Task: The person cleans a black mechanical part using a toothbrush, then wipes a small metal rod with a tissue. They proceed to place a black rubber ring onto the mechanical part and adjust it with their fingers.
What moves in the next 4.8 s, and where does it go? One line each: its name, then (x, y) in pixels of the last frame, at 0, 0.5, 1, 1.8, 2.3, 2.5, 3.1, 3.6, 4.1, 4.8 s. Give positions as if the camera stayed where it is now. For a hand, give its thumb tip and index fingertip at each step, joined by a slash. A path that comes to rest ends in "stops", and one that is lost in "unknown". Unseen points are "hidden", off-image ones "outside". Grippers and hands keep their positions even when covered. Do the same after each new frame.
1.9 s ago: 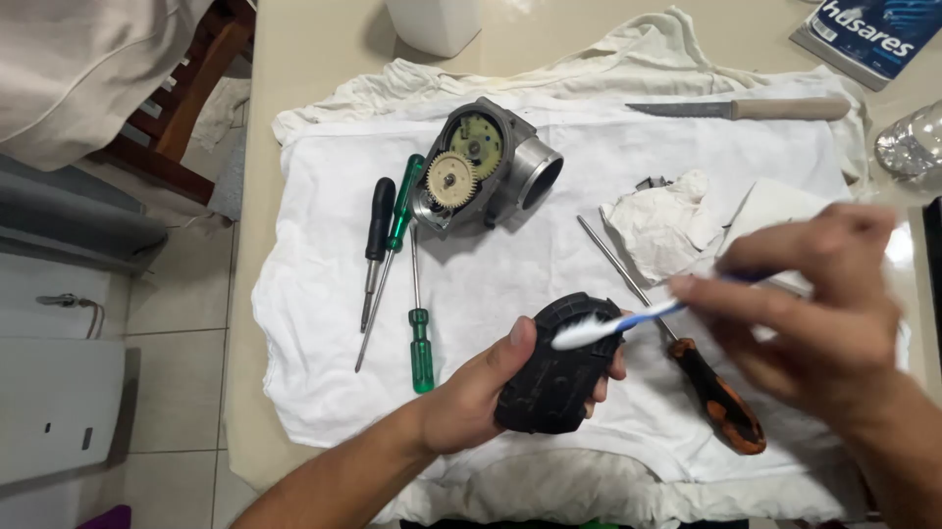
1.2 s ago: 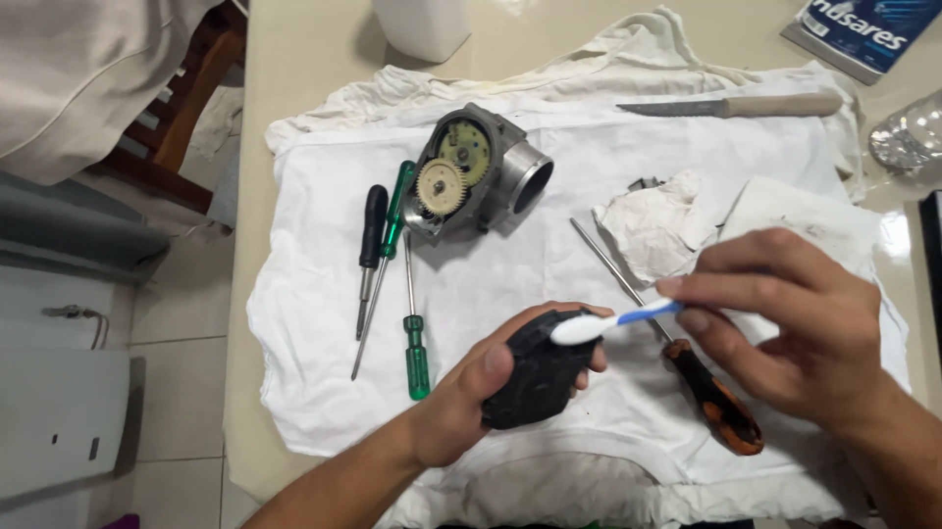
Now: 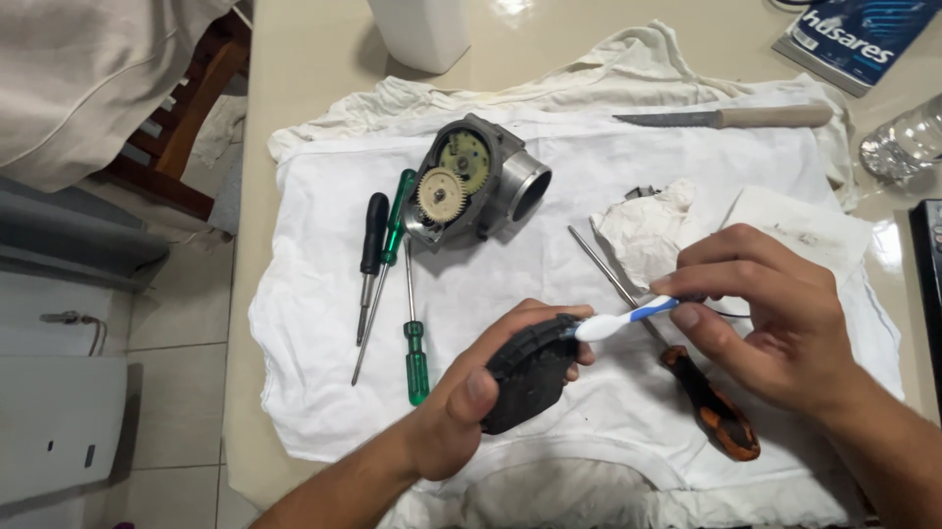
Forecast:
black plastic gear cover: (528, 375) (535, 380) (557, 385) (538, 366) (537, 347) (534, 351) (512, 351) (515, 369) (510, 366) (502, 359)
blue and white toothbrush: (655, 309) (633, 330) (638, 322) (610, 334) (592, 371) (582, 403) (596, 377) (625, 363) (655, 302) (632, 329)
left hand: (484, 368)/(584, 314) (504, 385)/(591, 316) (525, 371)/(603, 318) (509, 321)/(573, 284) (500, 322)/(573, 285) (493, 311)/(579, 289) (460, 303)/(568, 304) (470, 309)/(575, 318) (461, 310)/(556, 308) (438, 342)/(546, 288)
right hand: (678, 305)/(662, 287) (664, 325)/(648, 298) (672, 317)/(658, 291) (651, 331)/(635, 307) (645, 366)/(618, 343) (625, 394)/(600, 374) (637, 366)/(619, 341) (658, 350)/(650, 324) (690, 286)/(692, 266) (646, 348)/(634, 331)

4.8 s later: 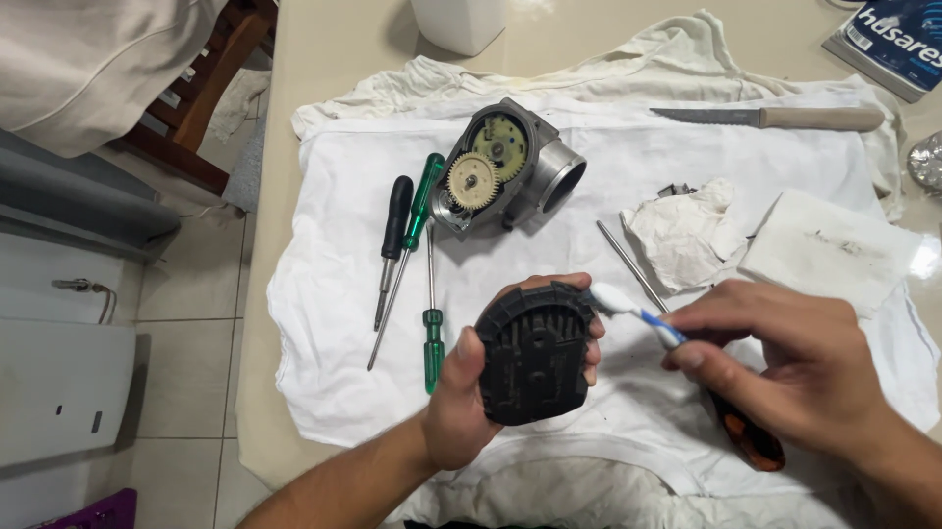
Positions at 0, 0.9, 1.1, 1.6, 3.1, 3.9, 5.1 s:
black plastic gear cover: (531, 354) (563, 363) (549, 360) (562, 367) (585, 375) (570, 363) (549, 359)
blue and white toothbrush: (665, 331) (654, 336) (671, 338) (666, 329) (668, 320) (688, 307) (687, 317)
left hand: (470, 333)/(578, 283) (510, 338)/(594, 304) (487, 333)/(600, 295) (515, 335)/(613, 304) (551, 332)/(638, 311) (534, 316)/(621, 300) (502, 310)/(606, 300)
right hand: (680, 351)/(667, 333) (660, 354)/(661, 333) (679, 350)/(672, 334) (676, 348)/(676, 317) (706, 309)/(699, 287) (739, 285)/(729, 277) (722, 308)/(725, 292)

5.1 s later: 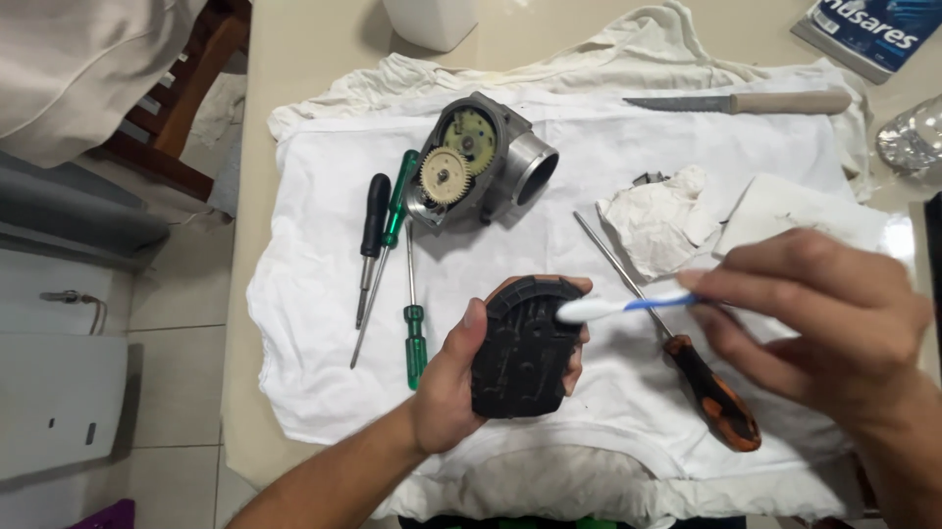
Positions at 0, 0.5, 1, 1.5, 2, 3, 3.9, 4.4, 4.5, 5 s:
black plastic gear cover: (524, 348) (517, 348) (516, 351) (513, 349) (511, 340) (518, 357) (509, 329) (519, 335) (522, 333) (545, 327)
blue and white toothbrush: (658, 303) (662, 306) (656, 337) (650, 339) (634, 311) (616, 382) (625, 367) (653, 353) (662, 337) (666, 354)
left hand: (475, 302)/(580, 289) (461, 299)/(574, 293) (463, 302)/(545, 290) (463, 296)/(540, 288) (464, 267)/(581, 284) (494, 293)/(591, 299) (463, 271)/(555, 248) (466, 308)/(541, 243) (467, 305)/(539, 241) (496, 299)/(556, 234)
right hand: (692, 293)/(694, 276) (697, 302)/(694, 278) (688, 338)/(681, 308) (686, 341)/(682, 316) (668, 313)/(658, 287) (658, 372)/(632, 348) (647, 363)/(622, 347) (684, 342)/(667, 320) (689, 330)/(680, 306) (700, 327)/(688, 317)

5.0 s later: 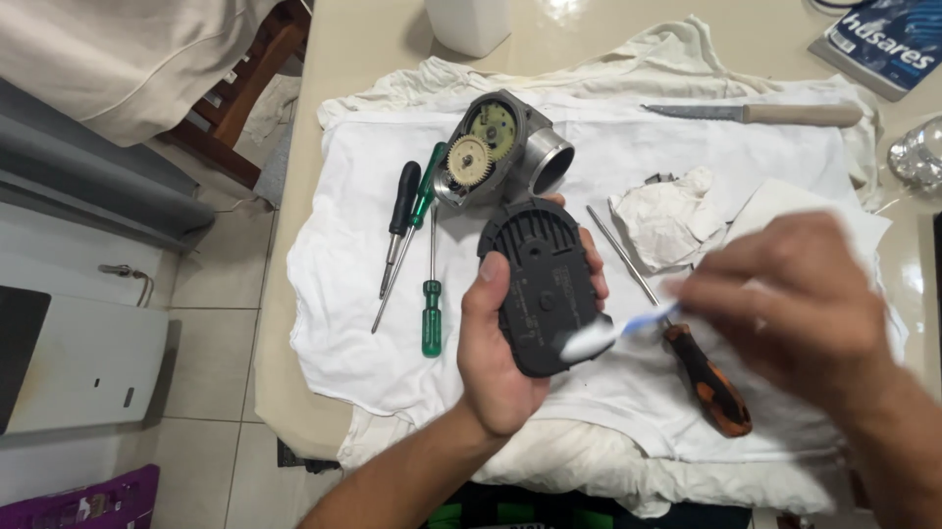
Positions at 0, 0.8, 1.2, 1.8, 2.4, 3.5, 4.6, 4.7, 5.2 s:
black plastic gear cover: (542, 289) (528, 279) (532, 279) (501, 261) (505, 266) (522, 265) (496, 275) (500, 270) (495, 280)
blue and white toothbrush: (649, 319) (658, 272) (611, 330) (651, 270) (625, 286) (626, 299) (636, 281) (628, 295) (650, 260)
left hand: (499, 259)/(558, 210) (483, 257)/(533, 202) (479, 252)/(536, 201) (427, 233)/(489, 190) (436, 243)/(487, 192) (497, 271)/(469, 206) (415, 253)/(467, 196) (423, 249)/(475, 195) (413, 255)/(478, 202)
right hand: (681, 295)/(671, 285) (687, 264)/(679, 247) (668, 306)/(638, 292) (677, 272)/(667, 251) (653, 289)/(639, 265) (665, 292)/(644, 276) (664, 280)/(647, 261) (655, 295)/(642, 272) (673, 269)/(663, 239)

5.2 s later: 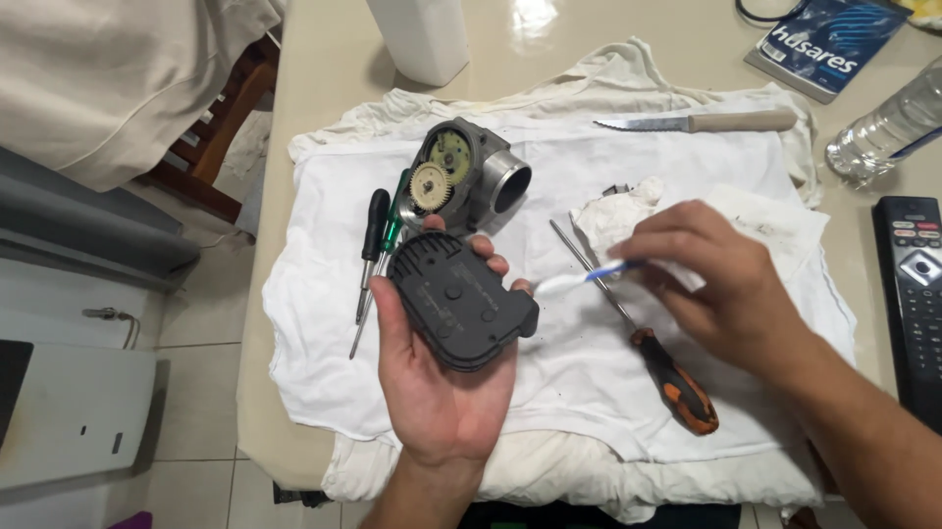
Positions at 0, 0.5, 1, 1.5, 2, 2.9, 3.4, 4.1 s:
black plastic gear cover: (456, 300) (526, 293) (537, 289) (532, 321) (464, 368) (489, 367) (460, 360) (468, 359)
blue and white toothbrush: (606, 270) (634, 312) (668, 247) (661, 262) (634, 292) (609, 333) (644, 296) (623, 310)
left hand: (376, 281)/(435, 227) (450, 289)/(488, 263) (559, 341)/(487, 250) (573, 364)/(512, 273) (495, 394)/(451, 320) (520, 392)/(490, 325) (490, 389)/(451, 316) (492, 398)/(459, 308)
right hand: (629, 277)/(615, 250) (592, 329)/(577, 272) (639, 288)/(603, 272) (635, 300)/(587, 306) (649, 283)/(618, 272) (626, 326)/(597, 302) (662, 284)/(641, 271) (640, 300)/(620, 284)

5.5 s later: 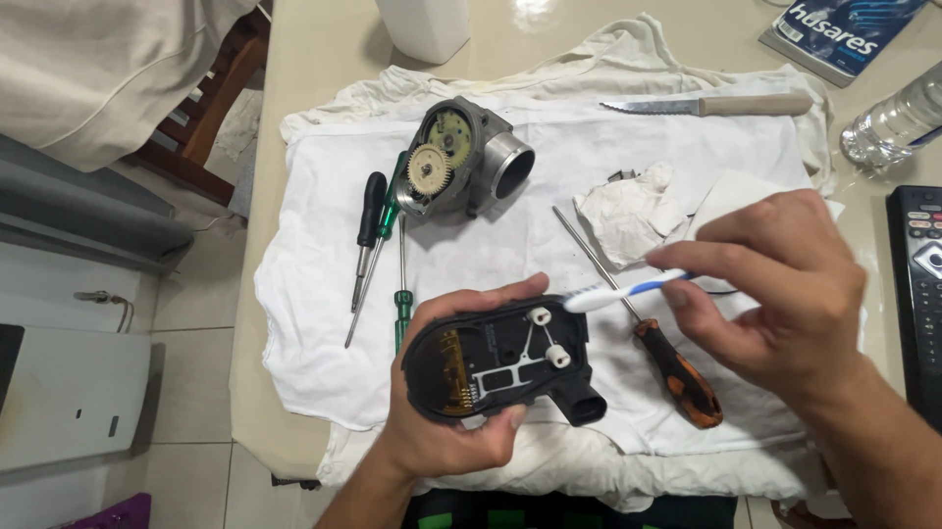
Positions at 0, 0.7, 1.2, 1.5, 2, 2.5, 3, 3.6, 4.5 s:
black plastic gear cover: (496, 359) (496, 346) (507, 347) (511, 349) (518, 347) (554, 354) (563, 364) (582, 381) (584, 389)
blue and white toothbrush: (648, 285) (645, 277) (657, 275) (634, 275) (648, 274) (596, 300) (579, 317) (605, 306) (602, 313)
left hand: (517, 408)/(499, 305) (518, 398)/(500, 295) (526, 396)/(513, 296) (530, 398)/(521, 294) (536, 397)/(531, 294) (565, 402)/(551, 286) (568, 417)/(571, 289) (576, 436)/(595, 307) (582, 447)/(612, 335)
right hand: (661, 277)/(656, 258) (664, 267)/(657, 253) (672, 268)/(665, 258) (656, 271)/(639, 254) (669, 266)/(652, 252) (615, 297)/(623, 277) (601, 311)/(600, 289) (627, 301)/(615, 274) (610, 298)/(611, 291)

